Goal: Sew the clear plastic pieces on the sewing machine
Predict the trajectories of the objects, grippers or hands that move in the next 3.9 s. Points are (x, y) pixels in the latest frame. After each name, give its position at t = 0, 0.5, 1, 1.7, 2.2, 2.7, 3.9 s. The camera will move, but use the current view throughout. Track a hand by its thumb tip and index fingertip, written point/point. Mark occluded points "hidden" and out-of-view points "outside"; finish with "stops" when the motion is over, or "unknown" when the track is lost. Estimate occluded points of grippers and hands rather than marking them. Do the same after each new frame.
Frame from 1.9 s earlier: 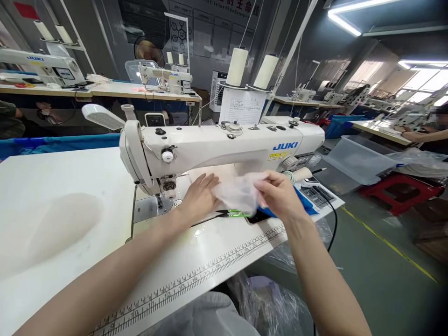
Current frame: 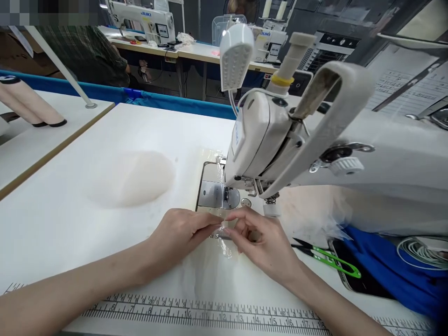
sheer translucent piece: (218, 245) (217, 246) (218, 249) (217, 251) (219, 265) (221, 228) (224, 220)
left hand: (216, 224)/(221, 224) (215, 225)/(217, 225) (214, 227)/(221, 225) (218, 233)/(214, 236) (218, 239)/(221, 242) (213, 225)/(217, 213) (226, 228)/(228, 206)
right hand: (228, 228)/(226, 224) (228, 232)/(222, 225) (228, 233)/(224, 228) (233, 232)/(223, 236) (236, 254)/(230, 263) (228, 215)/(226, 219) (235, 212)/(234, 199)

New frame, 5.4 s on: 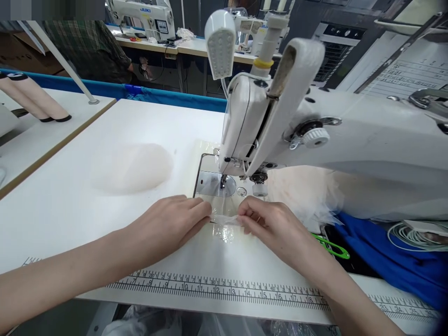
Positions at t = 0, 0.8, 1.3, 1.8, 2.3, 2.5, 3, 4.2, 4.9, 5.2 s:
sheer translucent piece: (225, 209) (224, 205) (223, 202) (224, 196) (223, 195) (225, 193) (221, 197) (220, 194) stops
left hand: (206, 217)/(202, 223) (219, 208)/(208, 219) (215, 220)/(225, 211) (216, 205)/(226, 197) (217, 195)/(226, 196) (219, 189)/(224, 197) (214, 214)/(226, 206) (212, 201)/(223, 198) (214, 195)/(223, 194) (214, 194)/(221, 191)
right hand: (240, 217)/(241, 225) (239, 210)/(227, 211) (236, 216)/(225, 216) (238, 202)/(227, 201) (236, 194)/(227, 194) (234, 192)/(228, 193) (234, 206)/(224, 208) (232, 203)/(223, 201) (232, 198)/(225, 194) (231, 198)/(226, 191)

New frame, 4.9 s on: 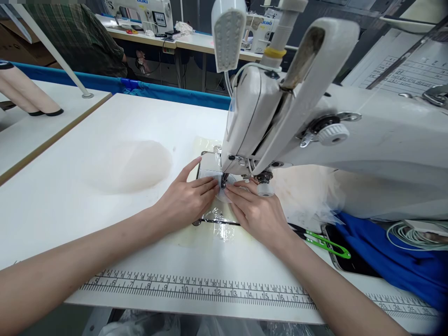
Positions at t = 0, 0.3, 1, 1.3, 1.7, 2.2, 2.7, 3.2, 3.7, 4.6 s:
sheer translucent piece: (221, 190) (221, 190) (222, 192) (221, 192) (220, 197) (223, 198) (224, 198) (223, 198) (221, 203) (221, 193)
left hand: (215, 194)/(224, 193) (215, 193)/(222, 190) (215, 194)/(218, 189) (209, 192)/(215, 187) (214, 198)/(224, 193) (220, 212)/(225, 193) (222, 212)/(225, 193) (222, 225)/(225, 196) (215, 213)/(223, 201) (212, 205)/(222, 196)
right hand: (233, 197)/(225, 193) (233, 197)/(226, 190) (242, 203)/(223, 198) (244, 203)/(225, 205) (239, 207)/(222, 207) (238, 201)/(227, 190) (239, 201)/(228, 188) (239, 202)/(227, 196) (234, 213)/(225, 213) (233, 207)/(225, 206)

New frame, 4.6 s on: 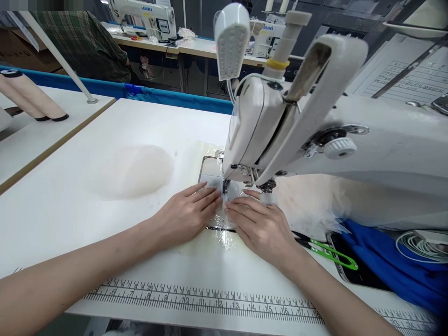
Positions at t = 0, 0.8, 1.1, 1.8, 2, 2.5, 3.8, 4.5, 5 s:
sheer translucent piece: (223, 200) (222, 199) (223, 199) (224, 194) (224, 191) (208, 213) (223, 219) (220, 218) (219, 217)
sheer translucent piece: (136, 171) (136, 171) (136, 171) (136, 171) (136, 171) (136, 171) (134, 171) (133, 163) (131, 163)
left hand: (213, 212)/(223, 203) (215, 214)/(223, 204) (217, 216)/(224, 203) (220, 206)/(223, 186) (218, 204)/(220, 182) (230, 286)/(227, 253) (146, 152)/(150, 141) (149, 133)/(149, 132) (143, 134)/(143, 136)
right hand: (234, 214)/(226, 214) (234, 213)/(226, 209) (231, 212)/(225, 207) (232, 205)/(230, 196) (234, 207)/(232, 197) (231, 226)/(210, 226) (239, 225)/(228, 233) stops

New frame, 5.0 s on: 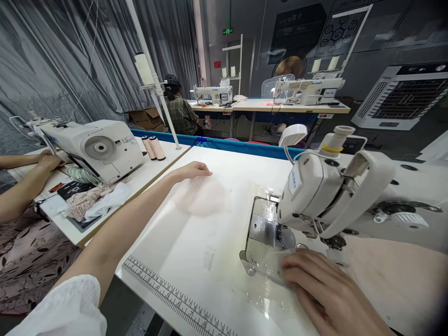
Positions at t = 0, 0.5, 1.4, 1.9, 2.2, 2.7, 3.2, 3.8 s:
sheer translucent piece: (277, 265) (276, 265) (275, 265) (277, 265) (278, 265) (303, 267) hidden hidden
sheer translucent piece: (200, 194) (201, 195) (200, 195) (199, 195) (197, 195) (229, 246) (295, 298) (297, 325)
left hand: (211, 173)/(209, 174) (207, 172)/(200, 174) (188, 183)/(190, 172) (188, 190)/(193, 181) (190, 190)/(193, 183) (243, 232)/(239, 224) (298, 270)/(284, 279) (289, 287)/(281, 269)
right hand: (300, 281)/(288, 287) (300, 279)/(287, 286) (296, 281)/(284, 283) (299, 279)/(284, 283) (298, 278)/(285, 283) (314, 261)/(312, 266) (308, 279)/(290, 261) (285, 277)/(297, 291)

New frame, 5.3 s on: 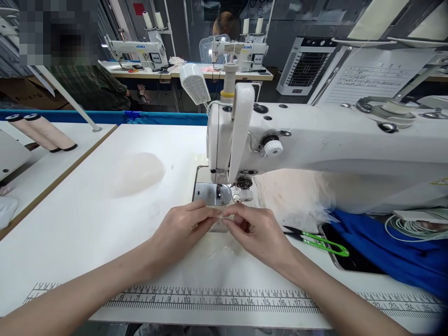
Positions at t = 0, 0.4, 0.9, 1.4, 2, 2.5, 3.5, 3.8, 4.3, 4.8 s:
sheer translucent piece: (221, 238) (220, 239) (220, 239) (222, 253) (220, 223) (218, 217) (219, 210) stops
left hand: (212, 216)/(222, 215) (212, 217)/(217, 220) (213, 217)/(217, 216) (220, 231)/(218, 240) (212, 225)/(217, 218) (214, 221)/(219, 213) (217, 220)/(219, 207) (217, 218)/(219, 205) (216, 215)/(220, 205) (211, 211)/(222, 209)
right hand: (228, 219)/(221, 219) (227, 222)/(216, 216) (231, 219)/(223, 222) (226, 230)/(229, 238) (223, 204)/(224, 204) (224, 211)/(224, 201) (225, 205)/(225, 191) (227, 205)/(226, 190) (226, 209)/(227, 199) (231, 208)/(225, 210)

